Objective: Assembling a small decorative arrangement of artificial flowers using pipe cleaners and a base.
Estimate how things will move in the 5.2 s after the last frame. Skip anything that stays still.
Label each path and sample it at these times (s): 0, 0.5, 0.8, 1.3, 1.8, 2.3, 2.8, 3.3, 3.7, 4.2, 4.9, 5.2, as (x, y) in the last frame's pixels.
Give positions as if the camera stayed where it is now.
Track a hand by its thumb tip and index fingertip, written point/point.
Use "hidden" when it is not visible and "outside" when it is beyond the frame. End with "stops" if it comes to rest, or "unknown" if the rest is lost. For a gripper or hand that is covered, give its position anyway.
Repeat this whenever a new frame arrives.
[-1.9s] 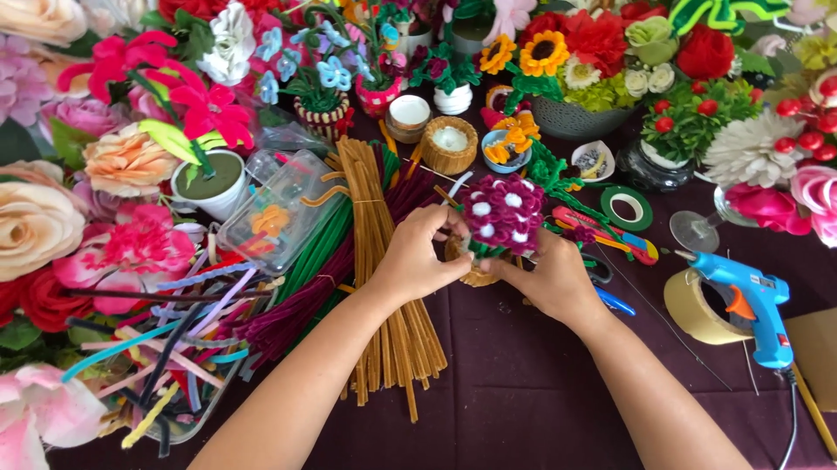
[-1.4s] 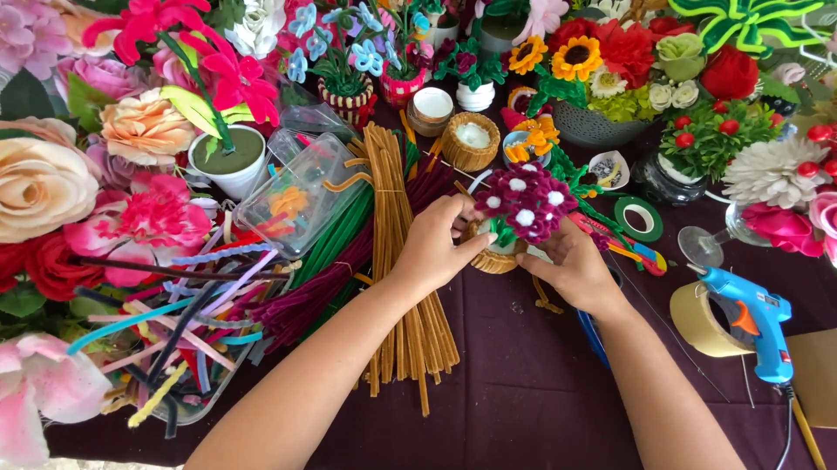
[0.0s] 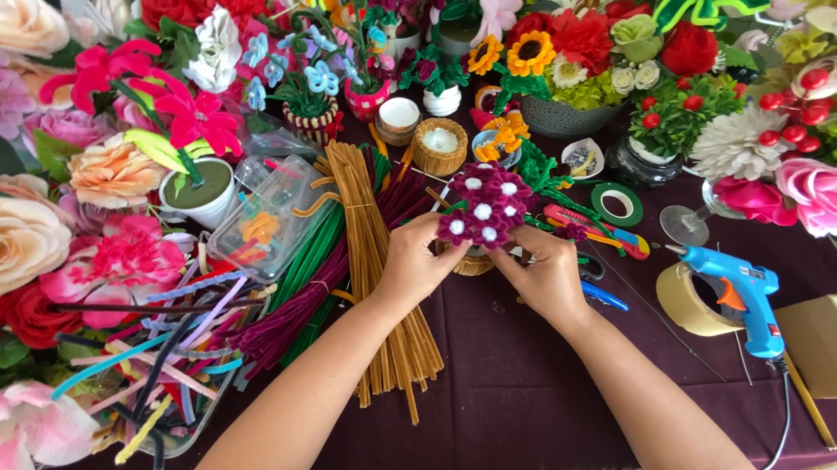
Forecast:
woven pot of purple flowers: (481, 218) (483, 218) (485, 220) (485, 221) (487, 220) (486, 219) (484, 220) (484, 219) (486, 217) (434, 158) (435, 160) (472, 205)
purple pipe-cleaner flower with green stem: (573, 234) (573, 234) (573, 234) (573, 234) (573, 234) (573, 234) (573, 234) (573, 234) (563, 262) (580, 227) (603, 164) (558, 195)
left hand: (472, 231)/(466, 240) (455, 216)/(452, 200) (469, 222)/(466, 215) (477, 223)/(459, 216) (475, 222)/(461, 218) (473, 224)/(471, 217) (474, 228)/(471, 226) (462, 231)/(459, 206) (494, 288)/(464, 205) (457, 237)/(435, 176) (475, 236)/(436, 172) (493, 269)/(459, 214)
right hand: (491, 245)/(499, 251) (513, 242)/(515, 242) (498, 231)/(502, 236) (488, 240)/(503, 248) (493, 240)/(507, 249) (510, 219)/(524, 186) (518, 185)/(514, 170) (589, 191)/(583, 161) (559, 239)/(578, 243) (577, 231)/(579, 213) (580, 199)/(586, 182) (525, 233)/(526, 219)

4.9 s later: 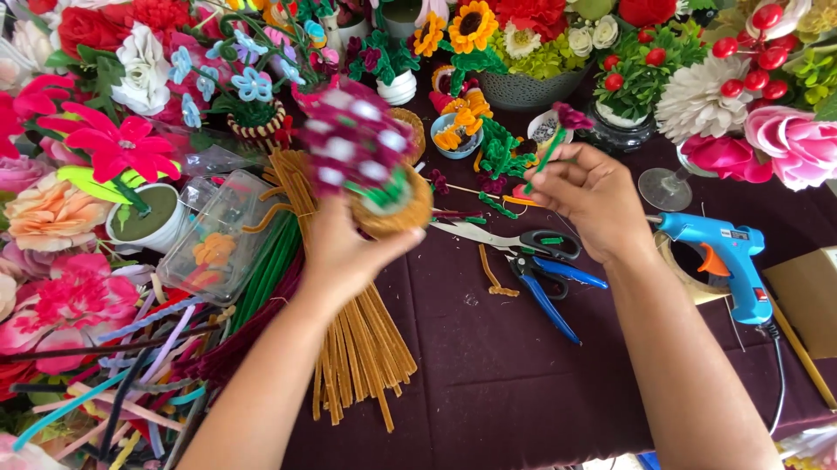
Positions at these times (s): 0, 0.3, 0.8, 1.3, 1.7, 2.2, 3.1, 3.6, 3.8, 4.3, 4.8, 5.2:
woven pot of purple flowers: (364, 159) (417, 200) (430, 213) stops
purple pipe-cleaner flower with green stem: (557, 137) (513, 176) (490, 204) (517, 173) (541, 167) (423, 281) (381, 301) (388, 323) (390, 325) (385, 326) (393, 306) (453, 329)
blue-handled wire cutters: (547, 282) (547, 282) (547, 282) (547, 282) (547, 282) (547, 282) (508, 330) (452, 338) (455, 341) (467, 333) (512, 272) (534, 279)
left hand: (423, 233)/(376, 170) (451, 263)/(413, 209) (455, 277)/(402, 200) (455, 279)/(409, 206) (432, 292)/(394, 205) (452, 302)/(459, 294) (423, 306)/(418, 290) (429, 319)/(424, 304) (430, 321)/(425, 307) (429, 318)/(428, 304) (441, 317)/(434, 274) (464, 349)/(446, 272)
right hand: (536, 178)/(542, 159) (482, 221)/(482, 206) (471, 246)/(468, 241) (493, 219)/(493, 222) (520, 219)/(507, 209) (455, 312)/(445, 312) (501, 332)/(481, 311) (444, 337)/(434, 334) (447, 335)/(447, 356) (455, 336)/(460, 333) (507, 279)/(525, 250) (455, 339)/(446, 326)

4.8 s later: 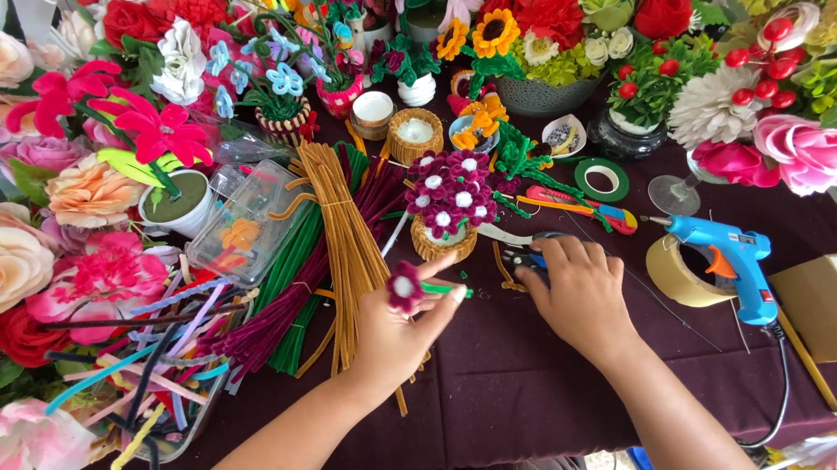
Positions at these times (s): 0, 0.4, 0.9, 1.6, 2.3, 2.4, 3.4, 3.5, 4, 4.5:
purple pipe-cleaner flower with green stem: (416, 287) (470, 314) (485, 240) (473, 241) (481, 235) stops
blue-handled wire cutters: (527, 264) (546, 261) stops
left hand: (462, 300)/(456, 259) (478, 336)/(466, 258) (457, 277)/(414, 193) (473, 258)/(445, 207) (464, 257)/(442, 208) (464, 257)/(441, 208) (465, 259)/(442, 212) (465, 259)/(441, 212) (460, 230)/(445, 200) (457, 225)/(444, 199)
right hand: (520, 273)/(538, 245) (472, 324)/(464, 311) (477, 244)/(478, 240) (469, 237)/(485, 253) (473, 237)/(490, 253) (476, 236)/(491, 253) (473, 239)/(489, 255) (473, 238)/(492, 257) (466, 238)/(485, 255) (474, 236)/(486, 252)

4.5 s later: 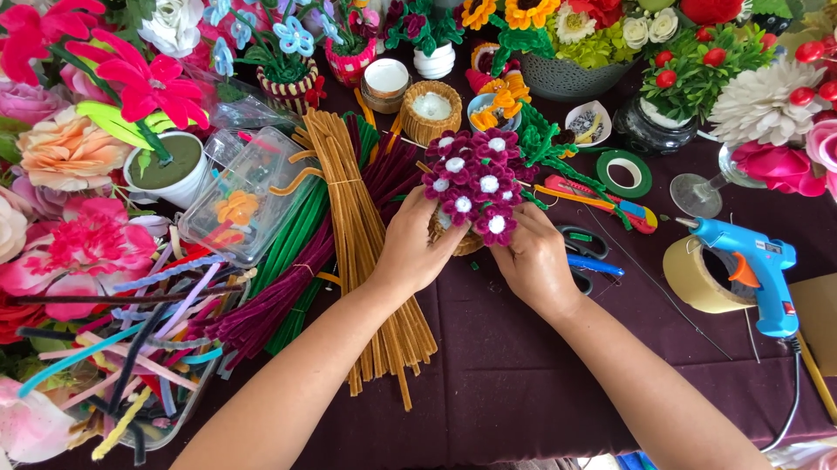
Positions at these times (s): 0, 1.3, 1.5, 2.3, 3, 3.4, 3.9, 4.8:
left hand: (475, 215)/(462, 184) (474, 215)/(464, 191) (473, 214)/(464, 192) (474, 214)/(465, 197) (470, 230)/(463, 198) (469, 230)/(462, 200) (468, 231)/(463, 206) (466, 231)/(463, 212)
right hand: (490, 227)/(501, 245) (479, 229)/(490, 234) (479, 228)/(490, 234) (481, 232)/(489, 238) (552, 143)/(547, 130) (522, 219)/(516, 211) (478, 227)/(485, 226) (536, 209)/(530, 194)

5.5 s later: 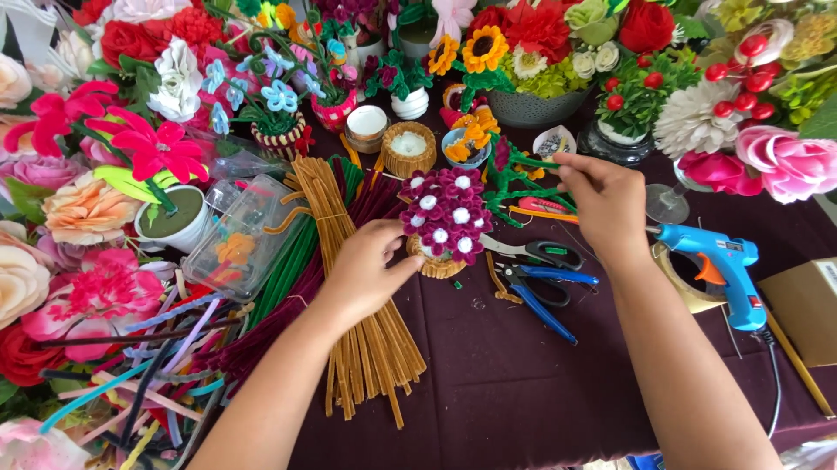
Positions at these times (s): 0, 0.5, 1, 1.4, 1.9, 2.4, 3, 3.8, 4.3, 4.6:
purple pipe-cleaner flower with green stem: (517, 158) (448, 228) (402, 228) (382, 226) (399, 268) (409, 287) (417, 299) (502, 294) (560, 242) (543, 263)
blue-handled wire cutters: (538, 287) (538, 287) (528, 282) (541, 258) (500, 311) (487, 318) (507, 330) (560, 284) stops
left hand: (420, 262)/(415, 233) (480, 262)/(483, 233) (433, 247)/(433, 229) (422, 241)/(420, 221) (437, 278)/(438, 262) (448, 291)/(449, 280) (457, 301)/(460, 292) (518, 322)/(522, 302) (426, 293)/(407, 227) (453, 273)/(439, 212)
right hand: (565, 174)/(557, 159) (503, 258)/(493, 234) (523, 307)/(540, 262) (541, 275)/(555, 242) (499, 323)/(475, 310) (487, 329)/(470, 329) (496, 335)/(485, 352) (506, 334)/(506, 305) (531, 256)/(530, 252) (509, 274)/(507, 272)

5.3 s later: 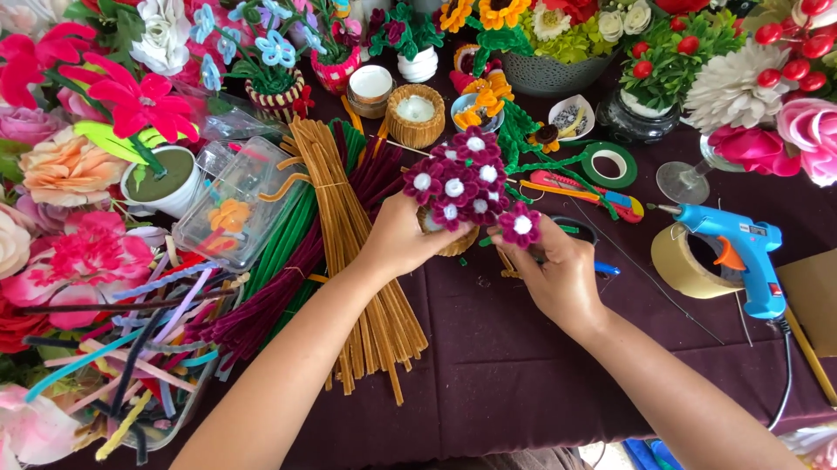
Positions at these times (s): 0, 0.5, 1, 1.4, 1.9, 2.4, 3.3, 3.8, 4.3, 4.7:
purple pipe-cleaner flower with green stem: (519, 226) (486, 233) (465, 244) (473, 231) stops
left hand: (470, 223)/(459, 193) (460, 209)/(449, 216) (457, 214)/(445, 221) (460, 209)/(449, 220) (459, 212)/(450, 218) stops
right hand: (491, 234)/(501, 231) (487, 234)/(486, 226) (471, 235)/(475, 236) (475, 232)/(483, 236) (474, 231)/(484, 238) (473, 230)/(483, 239) (476, 230)/(491, 243) stops

